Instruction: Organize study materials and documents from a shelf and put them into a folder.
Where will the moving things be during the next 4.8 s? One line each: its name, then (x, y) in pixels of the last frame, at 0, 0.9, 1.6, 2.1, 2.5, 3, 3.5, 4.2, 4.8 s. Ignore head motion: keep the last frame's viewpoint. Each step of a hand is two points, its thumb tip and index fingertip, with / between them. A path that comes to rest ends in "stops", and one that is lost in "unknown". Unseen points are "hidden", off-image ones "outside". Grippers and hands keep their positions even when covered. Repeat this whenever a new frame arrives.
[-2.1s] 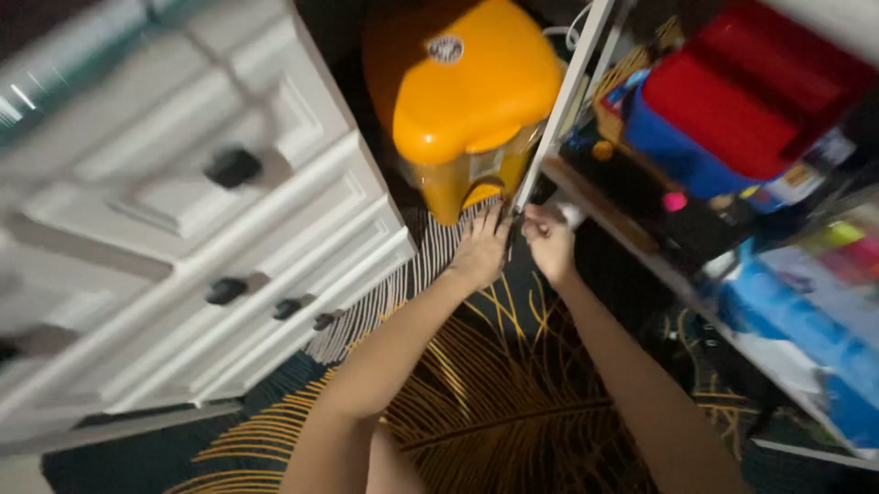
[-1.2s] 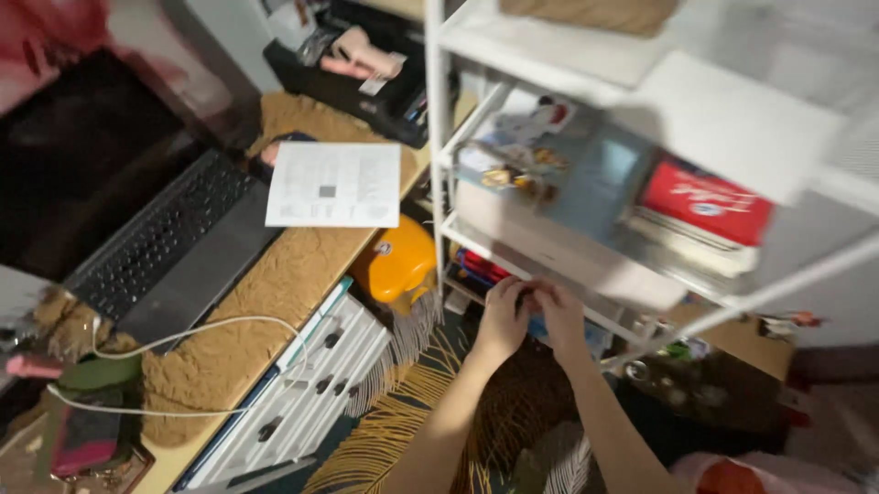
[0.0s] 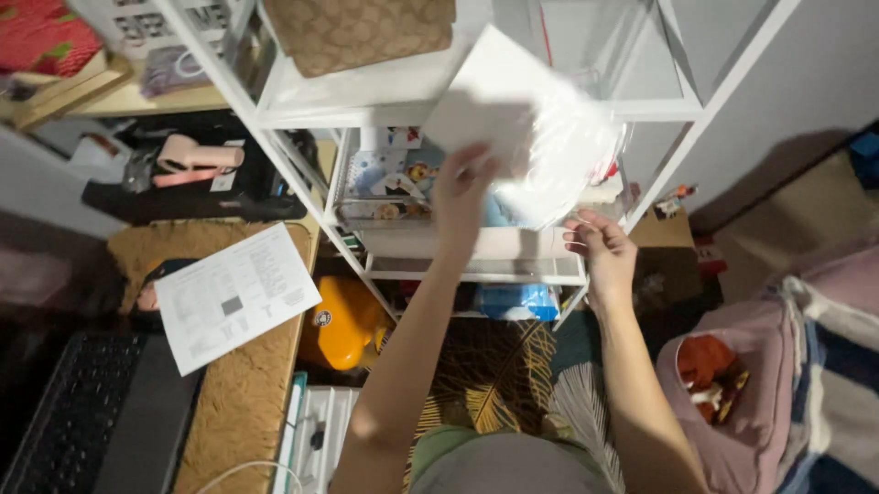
clear plastic tray: (556, 217) (556, 217) (580, 209) (575, 214) (565, 222) (562, 236) (570, 259) (494, 408) outside
white paper pack in plastic wrap: (525, 126) (587, 157) (579, 174) (571, 189) (561, 204) (558, 219) (571, 253) (516, 483) outside
red and blue paper pack: (613, 175) (613, 175) (613, 175) (616, 195) (607, 205) (602, 220) (612, 237) (538, 391) outside
green JLPT N3 grammar book: hidden hidden hidden (639, 186) (627, 200) (629, 212) (644, 222) (465, 378) outside
left hand: (496, 164)/(486, 147) (560, 126)/(549, 103) (531, 203)/(522, 190) (514, 238)/(513, 225) (495, 261)/(498, 251) (527, 188)/(521, 200) (541, 236)/(532, 250) outside outside
right hand: (588, 227)/(582, 213) (655, 207)/(660, 195) (658, 223)/(652, 233) (649, 262)/(645, 272) (644, 259)/(641, 254) (640, 231)/(633, 226) (658, 263)/(645, 249) (587, 437)/(562, 394) outside

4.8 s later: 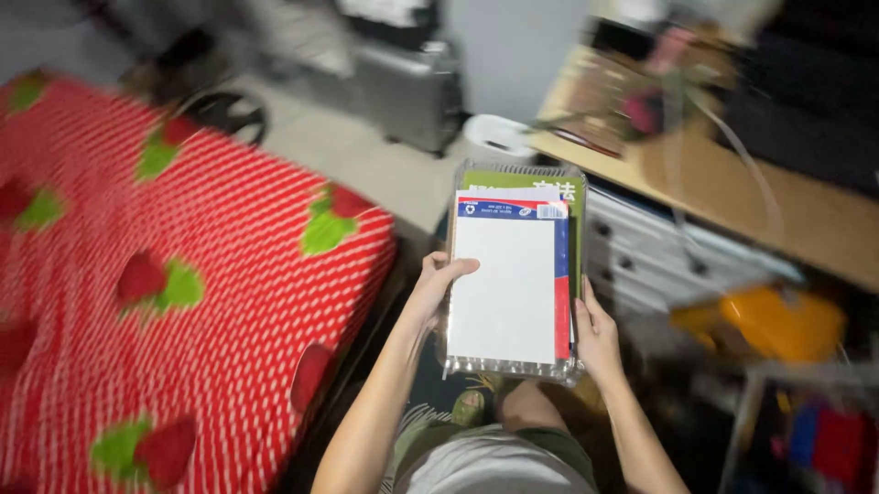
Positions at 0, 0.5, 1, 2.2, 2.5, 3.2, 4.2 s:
clear plastic tray: (515, 272) (364, 302) (267, 316) (264, 297) (272, 272) (282, 272) (281, 270)
white paper pack in plastic wrap: (503, 288) (346, 323) (240, 337) (232, 291) (227, 268) (179, 281) (142, 334)
red and blue paper pack: (560, 279) (344, 301) (212, 306) (226, 288) (206, 264) (167, 281) (116, 276)
green JLPT N3 grammar book: (529, 185) (333, 222) (260, 249) (300, 275) (306, 242) (281, 259) (281, 259)
left hand: (472, 263)/(451, 255) (309, 326)/(299, 328) (206, 334)/(206, 334) (216, 278)/(225, 273) (225, 257)/(237, 257) (181, 274)/(191, 269) (235, 266)/(244, 268)
right hand: (577, 299)/(583, 276) (419, 293)/(418, 271) (308, 312)/(311, 292) (269, 337)/(289, 328) (256, 290)/(284, 272) (256, 296)/(278, 277) (242, 287)/(257, 281)

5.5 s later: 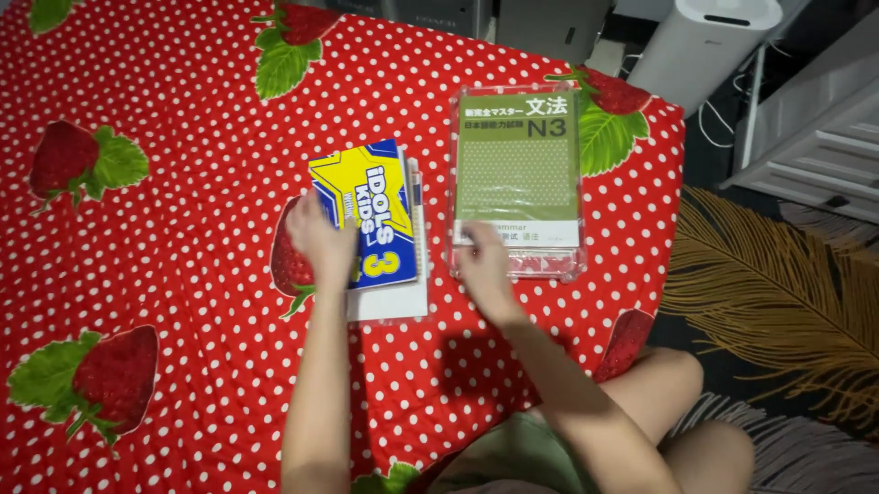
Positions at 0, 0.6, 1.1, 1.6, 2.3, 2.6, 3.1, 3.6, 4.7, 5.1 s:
clear plastic tray: (518, 184) (518, 184) (518, 184) (518, 184) (518, 184) (500, 175) (509, 191) (534, 201) (590, 206) (714, 222)
blue and yellow Idols Kids pad: (364, 214) (340, 217) (273, 234) (274, 237) (276, 247) stops
pink spiral notebook: hidden (399, 224) (361, 218) (354, 155) (323, 221) stops
green JLPT N3 grammar book: (516, 169) (516, 169) (516, 169) (516, 169) (516, 169) (502, 164) (511, 177) (540, 185) (447, 180) (419, 187)
blue and yellow Idols Kids pad: hidden hidden hidden hidden hidden hidden hidden hidden (593, 207) (704, 233)
left hand: (354, 217)/(311, 192) (394, 231)/(369, 181) (358, 226)/(314, 194) (320, 227)/(318, 200) (377, 223)/(362, 194) (499, 223)/(477, 189) (505, 199)/(442, 165) (522, 190)/(489, 179) (401, 186)/(402, 180) (492, 189)/(479, 158)
right hand: (464, 248)/(460, 226) (484, 245)/(487, 226) (381, 254)/(397, 238) (408, 189)/(410, 193) (501, 224)/(495, 205) (554, 240)/(554, 208) (555, 272)/(551, 234) (554, 289)/(573, 243) (653, 260)/(648, 220) (757, 316)/(780, 278)

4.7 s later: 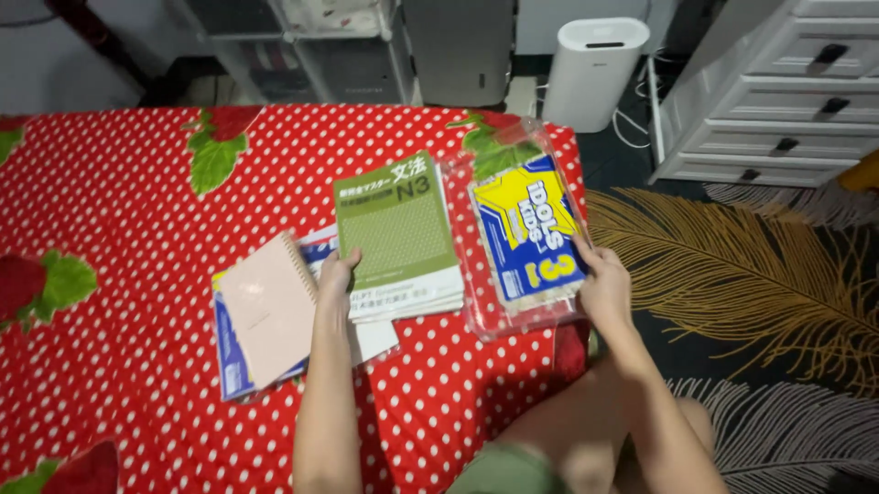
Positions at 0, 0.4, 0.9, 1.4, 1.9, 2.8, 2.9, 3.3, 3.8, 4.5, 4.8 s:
clear plastic tray: (529, 233) (638, 223) (835, 202) outside outside outside outside outside stops
green JLPT N3 grammar book: (397, 236) (365, 251) (436, 223) hidden hidden hidden hidden hidden hidden hidden hidden
blue and yellow Idols Kids pad: (530, 233) (623, 241) (776, 228) outside outside outside outside outside stops
left hand: (357, 250)/(359, 243) (437, 237)/(420, 212) (744, 194)/(739, 168) outside outside outside outside outside outside outside outside
right hand: (593, 270)/(578, 236) (690, 300)/(698, 263) (849, 304)/outside outside outside outside outside outside outside outside outside

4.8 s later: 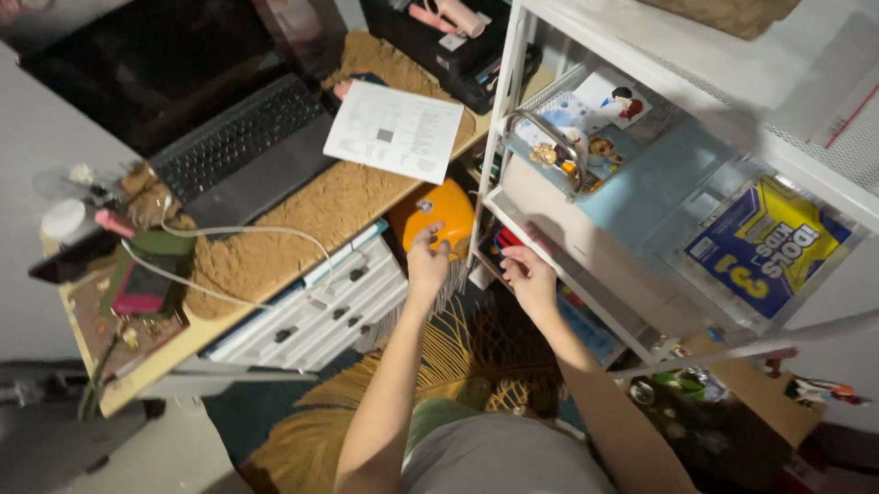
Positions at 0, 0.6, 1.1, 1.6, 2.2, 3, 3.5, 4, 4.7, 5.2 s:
printed sheet with QR code: (394, 130) (394, 130) (394, 130) (383, 107) (396, 109) stops
left hand: (444, 241)/(438, 223) (422, 225)/(418, 215) (393, 170)/(394, 157) (389, 145)/(383, 136) (420, 174)/(390, 155) (531, 284)/(535, 276) (537, 287)/(544, 279) (542, 276)/(545, 269) (536, 284)/(536, 279) (546, 288)/(533, 281)
right hand: (508, 260)/(505, 251) (474, 242)/(469, 232) (433, 195)/(431, 187) (466, 217)/(466, 211) (541, 278)/(540, 271) (573, 331)/(573, 326) (558, 307)/(565, 293) (566, 300)/(575, 285) stops

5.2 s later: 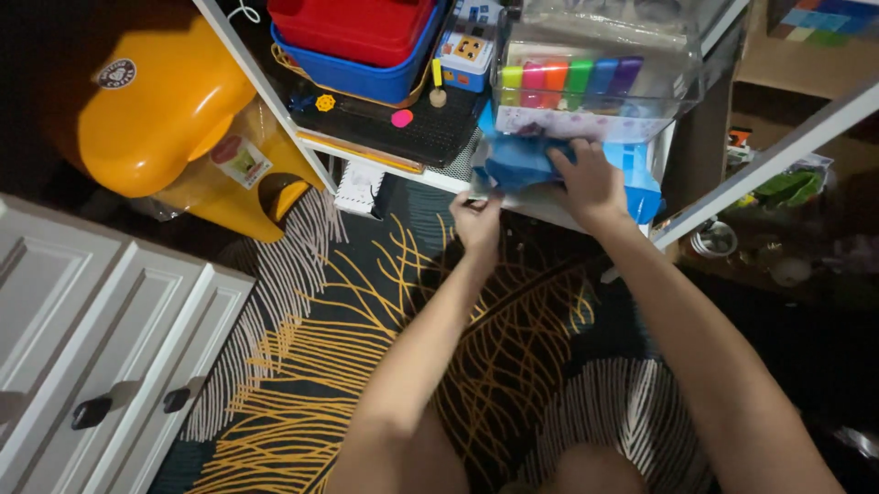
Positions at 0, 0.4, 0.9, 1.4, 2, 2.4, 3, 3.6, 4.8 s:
pale green folder: (522, 196) (531, 194) (536, 198) (519, 214) (417, 288) (353, 257) (227, 106) outside hidden
left hand: (498, 192)/(470, 193) (521, 180)/(489, 184) (530, 204)/(489, 200) (478, 248)/(467, 243) (322, 319)/(311, 288) (239, 275)/(231, 256) outside unknown
right hand: (550, 192)/(550, 149) (560, 187)/(559, 147) (569, 166)/(569, 142) (568, 151)/(565, 129) (518, 204)/(514, 179) (432, 223)/(429, 219) (386, 116)/(388, 105) unknown

